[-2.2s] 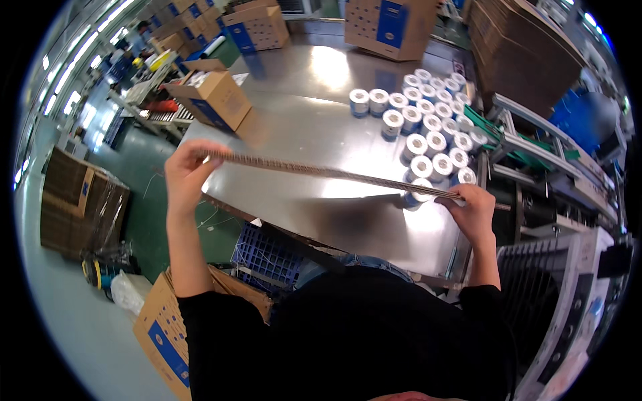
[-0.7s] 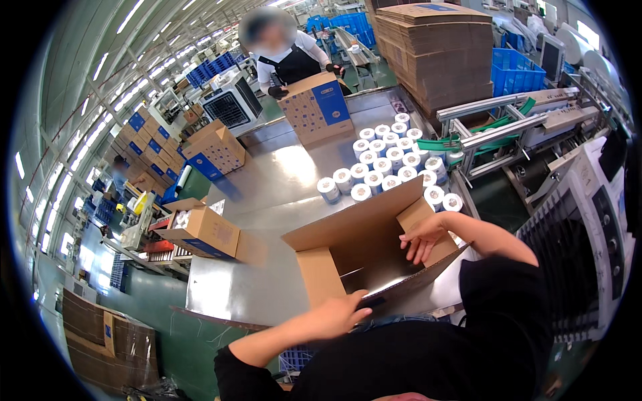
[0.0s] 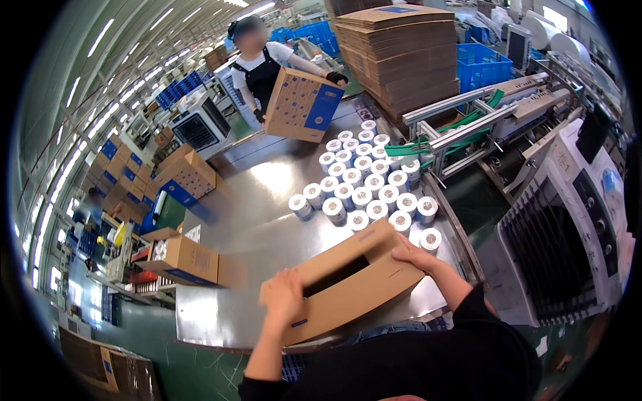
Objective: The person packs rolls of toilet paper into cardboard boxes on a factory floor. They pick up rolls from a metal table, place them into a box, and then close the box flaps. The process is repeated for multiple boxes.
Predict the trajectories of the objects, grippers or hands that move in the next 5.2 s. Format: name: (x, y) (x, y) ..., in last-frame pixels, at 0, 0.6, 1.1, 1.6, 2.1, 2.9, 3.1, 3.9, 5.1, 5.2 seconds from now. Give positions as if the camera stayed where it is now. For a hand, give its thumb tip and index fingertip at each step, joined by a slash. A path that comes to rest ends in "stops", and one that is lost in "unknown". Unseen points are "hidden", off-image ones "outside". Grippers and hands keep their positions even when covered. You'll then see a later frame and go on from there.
brown cardboard box with blue label: (343, 281) (327, 291) (386, 276) (385, 279) (362, 296) (353, 286) (346, 285) (338, 298) stops
pair of wrapped toilet paper rolls: hidden hidden hidden hidden hidden hidden hidden (367, 248) (318, 322) (315, 322)
pair of wrapped toilet paper rolls: (428, 223) (428, 223) (428, 223) (428, 223) (428, 223) (428, 223) (428, 223) (433, 222) (343, 308) (338, 311)
left hand: (301, 282)/(292, 272) (246, 303)/(259, 296) (321, 292)/(322, 290) (295, 292)/(298, 294) (298, 298)/(295, 292) (344, 234)/(331, 237) (344, 230)/(336, 233) (373, 250)/(372, 237) (321, 321)/(318, 319) (324, 322)/(321, 320)
right hand: (394, 248)/(390, 233) (368, 259)/(356, 257) (321, 280)/(314, 301) (457, 252)/(461, 241) (424, 282)/(425, 276) (402, 298)/(407, 290) (403, 298)/(407, 284) (441, 234)/(437, 215) (345, 315)/(338, 297) (338, 317)/(332, 300)

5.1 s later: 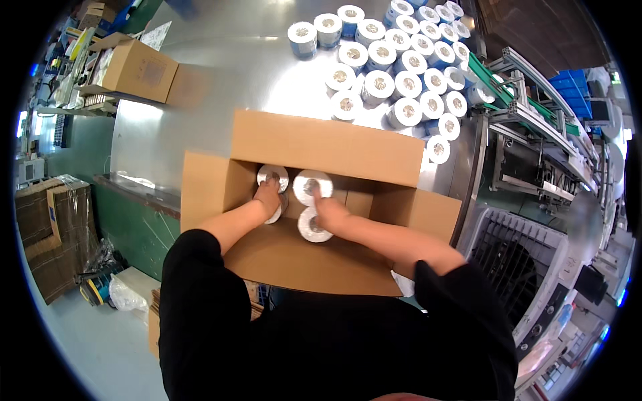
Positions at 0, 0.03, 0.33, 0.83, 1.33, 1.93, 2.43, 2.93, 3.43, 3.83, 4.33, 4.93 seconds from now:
pair of wrapped toilet paper rolls: (271, 192) (268, 194) (257, 193) (257, 193) (257, 193) (257, 193) (257, 193) (257, 193) (257, 193) (257, 193) hidden hidden
pair of wrapped toilet paper rolls: (314, 206) (305, 204) (295, 196) (295, 196) (295, 196) (295, 196) (295, 196) (295, 196) (295, 196) (295, 196) (295, 196) hidden
pair of wrapped toilet paper rolls: (342, 91) (342, 91) (342, 90) (341, 103) (352, 218) (263, 189) (295, 195) (330, 201) stops
pair of wrapped toilet paper rolls: (442, 138) (442, 138) (442, 138) (425, 156) (495, 142) (310, 196) (340, 207) (365, 205) stops
pair of wrapped toilet paper rolls: hidden hidden hidden hidden hidden hidden hidden (387, 103) (373, 107) (362, 82) (253, 194) (247, 195)
pair of wrapped toilet paper rolls: hidden hidden hidden hidden hidden hidden hidden (463, 126) (443, 137) (446, 148) (334, 218) (281, 196)
left hand: (279, 207)/(276, 200) (284, 214)/(280, 206) (341, 102)/(341, 92) (343, 99)/(342, 88) (330, 195)/(332, 191) (290, 200)/(295, 186) (330, 209)/(333, 200) (376, 118)/(377, 102) (379, 117)/(373, 104) (341, 72)/(346, 67) (254, 208)/(259, 199) (345, 75)/(337, 62)
right hand: (314, 219)/(314, 190) (303, 216)/(304, 189) (306, 193)/(302, 179) (416, 164)/(439, 155) (487, 167)/(514, 153) (302, 182)/(307, 178) (323, 200)/(326, 196) (446, 148)/(455, 138) (439, 142)/(450, 131) (444, 154)/(459, 146) (341, 235)/(338, 203) (417, 119)/(425, 115)

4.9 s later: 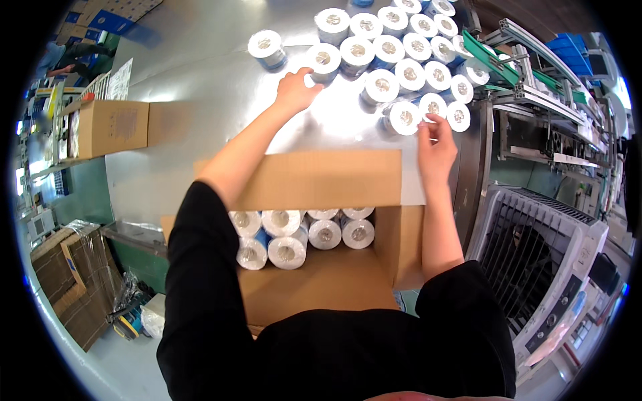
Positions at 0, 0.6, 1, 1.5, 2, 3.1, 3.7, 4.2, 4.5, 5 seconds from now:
pair of wrapped toilet paper rolls: (340, 55) (334, 67) (299, 266) (310, 232) stops
pair of wrapped toilet paper rolls: (418, 112) (414, 112) (448, 111) (354, 250) (351, 231) stops
pair of wrapped toilet paper rolls: hidden hidden (374, 72) (374, 72) (365, 75) (251, 239) (217, 244) (217, 252) stops
pair of wrapped toilet paper rolls: hidden hidden hidden (451, 153) (451, 135) (485, 152) (256, 251) stops
pair of wrapped toilet paper rolls: hidden hidden hidden hidden hidden hidden (446, 138) (442, 116) (433, 119) (410, 162)
left hand: (321, 87)/(310, 72) (331, 61)/(314, 59) (289, 225)/(299, 213) (311, 246)/(318, 232) (358, 104)/(374, 104) (219, 246)/(225, 224) (215, 256)/(219, 246) (265, 235)/(265, 202) (283, 158)/(284, 130) (367, 69)/(345, 63)
right hand: (412, 132)/(421, 123) (403, 121)/(427, 109) (452, 132)/(470, 109) (366, 266)/(356, 241) (458, 149)/(460, 125) (476, 193)/(506, 156) (267, 272)/(259, 242) (435, 130)/(454, 115) (424, 128)/(442, 115) (405, 175)/(417, 156)

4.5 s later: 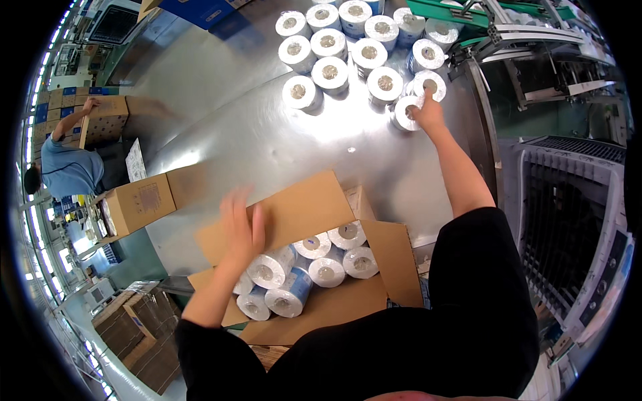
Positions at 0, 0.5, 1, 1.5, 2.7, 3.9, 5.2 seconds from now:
brown cardboard box with blue label: (306, 261) (306, 261) (306, 261) (306, 261) (293, 249) (125, 254) (125, 254)
pair of wrapped toilet paper rolls: (315, 83) (314, 82) (245, 253) (310, 278) hidden hidden hidden
pair of wrapped toilet paper rolls: (418, 100) (412, 154) (430, 123) (356, 288) (309, 249) hidden hidden
left hand: (265, 209)/(257, 185) (328, 82)/(308, 85) (229, 255)/(233, 237) (315, 278)/(314, 271) (281, 228)/(249, 217) (255, 293)/(236, 283) (275, 381)/(269, 382)
right hand: (413, 113)/(427, 91) (412, 168)/(417, 144) (429, 136)/(445, 107) (371, 293)/(351, 269) (367, 247)/(384, 212) (395, 244)/(398, 237) (390, 251)/(401, 239)

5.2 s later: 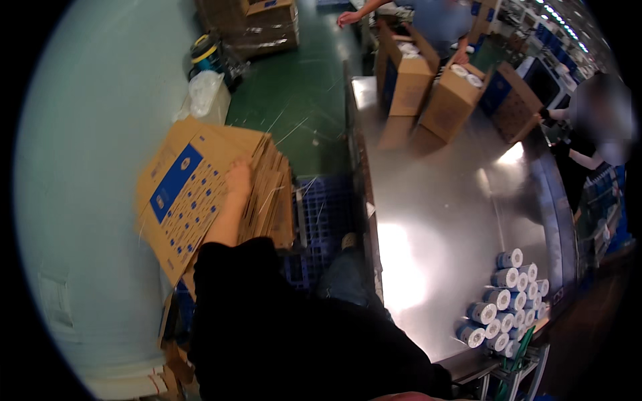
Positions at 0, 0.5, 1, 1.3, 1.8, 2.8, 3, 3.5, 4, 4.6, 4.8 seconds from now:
brown cardboard box with blue label: (191, 190) (379, 138) (494, 391) outside outside (495, 387) (504, 390) (495, 378) (484, 366) (475, 361) (479, 372)
left hand: (243, 167)/(243, 158) (362, 169)/(381, 150) (454, 294)/(477, 305) (469, 254)/(479, 248) (441, 296)/(470, 287) (436, 305)/(434, 306) (447, 315)/(445, 313) (453, 344)/(441, 330) (459, 337)/(457, 331) (475, 336)/(484, 320) (470, 336)/(487, 321)
right hand: (387, 325)/(388, 332) (385, 326)/(383, 332) (444, 376)/(462, 396) outside (453, 386)/(454, 393) (437, 376)/(442, 391) (456, 356)/(456, 368) (483, 362)/(479, 357) (465, 367)/(457, 375) (455, 372)/(446, 384) (480, 396)/outside

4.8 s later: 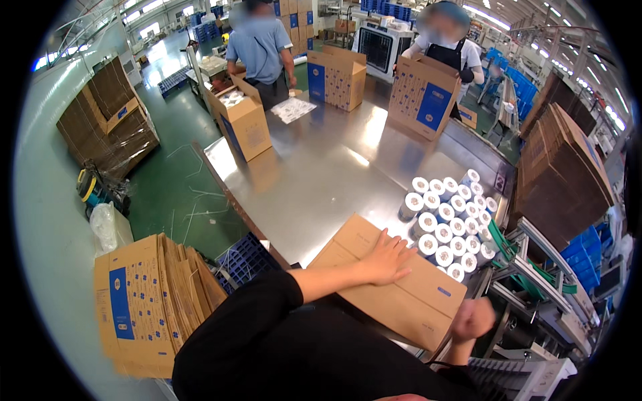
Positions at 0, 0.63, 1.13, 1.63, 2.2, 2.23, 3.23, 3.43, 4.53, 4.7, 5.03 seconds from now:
brown cardboard box with blue label: (389, 283) (381, 282) (380, 281) (381, 282) (362, 260) (356, 258) (411, 288) (401, 282) (382, 282) (377, 281) (377, 285)
left hand: (408, 269)/(413, 247) (406, 270)/(410, 248) (405, 268)/(410, 247) (406, 268)/(410, 247) (335, 208)/(334, 195) (327, 204)/(326, 192) (347, 250)/(344, 249) (349, 246)/(345, 224) (323, 238)/(320, 225) (321, 253)/(322, 241) (335, 240)/(337, 229)
right hand: (467, 301)/(465, 312) (443, 271)/(443, 278) (446, 272)/(446, 273) (446, 272)/(447, 273) (435, 288)/(433, 285) (425, 292)/(422, 290) (348, 273)/(360, 262) (325, 274)/(323, 263) (430, 322)/(442, 322) (423, 313)/(437, 316) (421, 324)/(427, 311)

